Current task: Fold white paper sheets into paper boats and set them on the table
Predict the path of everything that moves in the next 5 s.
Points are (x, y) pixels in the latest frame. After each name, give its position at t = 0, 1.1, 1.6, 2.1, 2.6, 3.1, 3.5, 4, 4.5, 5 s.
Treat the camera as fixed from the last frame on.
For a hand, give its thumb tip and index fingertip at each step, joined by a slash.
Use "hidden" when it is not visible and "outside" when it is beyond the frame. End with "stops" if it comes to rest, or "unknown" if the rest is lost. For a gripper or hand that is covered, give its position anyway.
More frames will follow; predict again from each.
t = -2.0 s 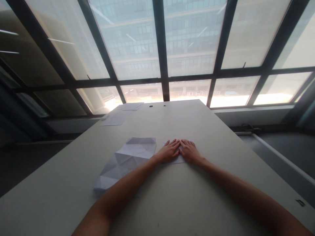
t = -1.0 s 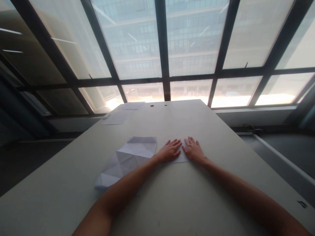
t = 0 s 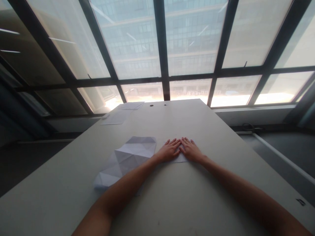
left hand: (181, 151)/(183, 141) (180, 150)/(180, 140) (181, 149)/(180, 140) (181, 150)/(181, 140) (180, 150)/(181, 140) (180, 149)/(179, 141) (174, 144)/(176, 138) (182, 152)/(183, 141) (176, 145)/(178, 140) (180, 149)/(180, 140)

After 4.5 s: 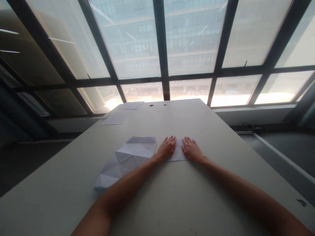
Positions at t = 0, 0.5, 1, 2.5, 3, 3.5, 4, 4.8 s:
left hand: (176, 145)/(178, 141) (180, 150)/(180, 140) (180, 150)/(179, 141) (181, 152)/(183, 141) (181, 152)/(183, 141) (181, 152)/(182, 142) (181, 151)/(182, 142) (179, 150)/(179, 141)

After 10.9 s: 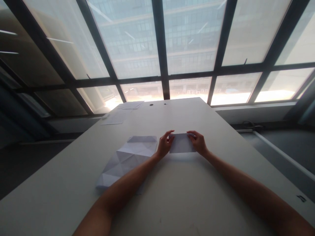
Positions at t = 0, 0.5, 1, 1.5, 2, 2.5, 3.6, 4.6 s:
left hand: (174, 136)/(174, 131) (180, 149)/(183, 142) (181, 148)/(183, 140) (181, 149)/(181, 140) (182, 148)/(183, 140) (181, 148)/(183, 140) (180, 148)/(178, 139) (181, 148)/(183, 140)
right hand: (189, 135)/(186, 133) (189, 141)/(186, 136) (181, 146)/(180, 139) (187, 143)/(190, 136) (182, 146)/(180, 138) unknown

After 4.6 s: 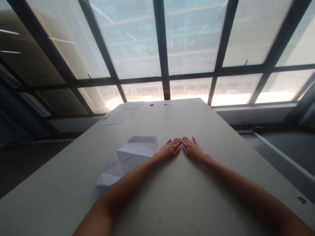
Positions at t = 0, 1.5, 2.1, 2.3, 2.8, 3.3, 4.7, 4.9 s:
left hand: (181, 149)/(183, 140) (181, 148)/(182, 140) (182, 152)/(181, 141) (182, 151)/(182, 141) (181, 152)/(183, 144) (179, 143)/(179, 146) (180, 150)/(184, 145) (177, 149)/(182, 146)
right hand: (182, 147)/(181, 139) (181, 147)/(181, 139) (183, 146)/(184, 138) (185, 145)/(185, 139) (188, 143)/(185, 141) (182, 147)/(181, 145) (191, 140)/(191, 136) (191, 140)/(191, 138)

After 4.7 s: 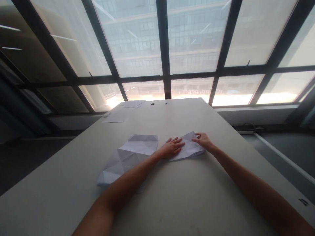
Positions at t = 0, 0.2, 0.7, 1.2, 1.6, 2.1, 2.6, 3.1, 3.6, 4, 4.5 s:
left hand: (181, 150)/(185, 144) (178, 149)/(183, 146) (180, 147)/(180, 138) (178, 146)/(181, 139) (180, 147)/(181, 139) (182, 148)/(184, 141) (182, 147)/(181, 139) (181, 147)/(182, 140) (181, 148)/(183, 142) stops
right hand: (192, 140)/(192, 136) (192, 140)/(192, 138) (190, 141)/(188, 140) (181, 149)/(180, 140) (183, 145)/(183, 139) (186, 144)/(186, 137) (182, 146)/(183, 139) (186, 145)/(185, 138) (195, 143)/(190, 136) (185, 147)/(180, 140) (184, 146)/(182, 139)

